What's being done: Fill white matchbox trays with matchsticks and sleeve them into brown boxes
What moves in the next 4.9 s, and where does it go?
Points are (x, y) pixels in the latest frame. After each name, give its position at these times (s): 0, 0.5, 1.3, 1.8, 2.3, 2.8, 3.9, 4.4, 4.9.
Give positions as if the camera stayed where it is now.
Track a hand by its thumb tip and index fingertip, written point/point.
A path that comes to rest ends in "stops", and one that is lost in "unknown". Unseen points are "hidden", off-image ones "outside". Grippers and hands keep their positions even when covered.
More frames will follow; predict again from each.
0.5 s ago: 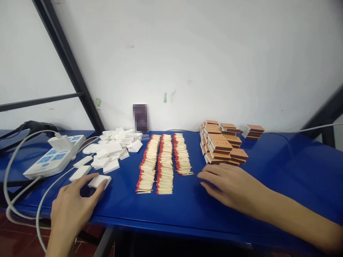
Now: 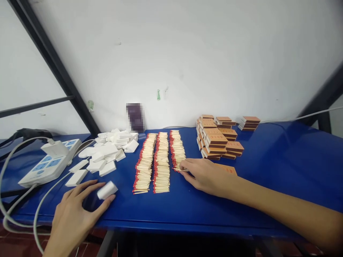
white matchbox tray: (107, 190) (121, 197) (139, 205) (195, 220) (190, 209) (190, 212) stops
left hand: (109, 193)/(103, 186) (90, 189)/(93, 190) (140, 210)/(139, 193) (196, 238)/(194, 215) (183, 224)/(191, 204) (182, 225)/(191, 212) (181, 224)/(189, 214) (181, 223)/(190, 213) (182, 224)/(193, 210)
right hand: (182, 171)/(185, 175) (190, 169)/(194, 175) (187, 171)/(190, 177) (187, 177)/(189, 181) (188, 177)/(190, 181) (188, 171)/(187, 175) (188, 179)/(185, 181) (187, 175)/(182, 171) (187, 175)/(184, 175)

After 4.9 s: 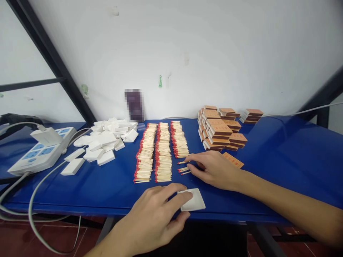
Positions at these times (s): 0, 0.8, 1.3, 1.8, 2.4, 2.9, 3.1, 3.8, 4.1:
right hand: (189, 165)/(185, 164) (189, 163)/(181, 159) (189, 164)/(182, 158) (190, 162)/(184, 161) (191, 160)/(187, 162) (188, 158)/(186, 163) (188, 159)/(187, 163) (188, 162)/(185, 167) (188, 163)/(183, 166)

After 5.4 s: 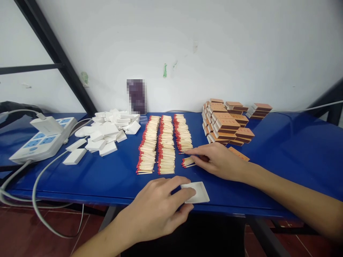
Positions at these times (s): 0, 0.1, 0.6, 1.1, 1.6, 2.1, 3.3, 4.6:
right hand: (192, 156)/(183, 154) (192, 155)/(183, 154) (192, 155)/(186, 158) (191, 160)/(189, 158) (191, 161)/(186, 156) (190, 158)/(185, 152) (193, 156)/(190, 160) (192, 155)/(188, 159)

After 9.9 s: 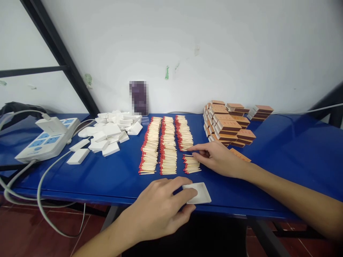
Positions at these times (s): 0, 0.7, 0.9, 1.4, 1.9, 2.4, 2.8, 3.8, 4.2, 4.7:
white matchbox tray: (198, 193) (197, 194) (198, 194) (197, 193) (198, 193) (197, 193) (197, 193) (195, 189) (194, 188) (191, 189)
bunch of red-tipped matchsticks: (192, 164) (192, 164) (192, 164) (192, 164) (192, 165) (192, 166) (192, 165) (192, 164) (199, 158) (193, 188)
left hand: (191, 204)/(197, 196) (191, 205)/(197, 197) (191, 205)/(197, 197) (191, 205)/(197, 197) (190, 205)/(197, 196) (189, 205)/(197, 196) (190, 204)/(197, 195) (189, 201)/(197, 189) (187, 200)/(194, 165) (188, 200)/(195, 166)
right hand: (193, 154)/(186, 152) (193, 155)/(193, 161) (194, 156)/(189, 159) (194, 158)/(183, 154) (193, 161)/(188, 159) (191, 171)/(188, 164) (191, 166)/(190, 167) (192, 163)/(193, 168) (198, 159)/(198, 164) (194, 192)/(191, 195)

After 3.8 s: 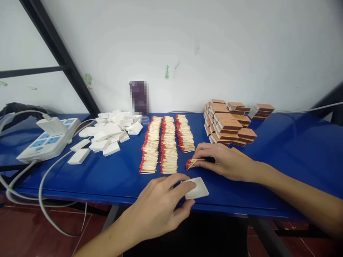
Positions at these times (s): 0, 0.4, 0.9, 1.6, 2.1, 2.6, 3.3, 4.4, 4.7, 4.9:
bunch of red-tipped matchsticks: (192, 163) (199, 157) (194, 187) (192, 191) (194, 193) (194, 192) (197, 197) (192, 188) stops
small bunch of red-tipped matchsticks: hidden (193, 165) (193, 165) (193, 165) (193, 165) (193, 165) (194, 167) (195, 176) (191, 185) (190, 184)
left hand: (190, 200)/(198, 188) (188, 199)/(195, 164) (189, 199)/(196, 166) (189, 198)/(195, 188) (189, 197)/(198, 188) (189, 196)/(195, 190) (193, 202)/(198, 192) (188, 195)/(191, 167) (188, 196)/(191, 176) (189, 195)/(191, 177)
right hand: (193, 162)/(193, 167) (199, 158)/(198, 163) (195, 191)/(192, 194) (195, 194)/(191, 198) (198, 190)/(197, 198) (199, 175)/(194, 174) (194, 167)/(194, 169) (198, 174)/(195, 178) (193, 185)/(190, 189) (194, 186)/(188, 188)

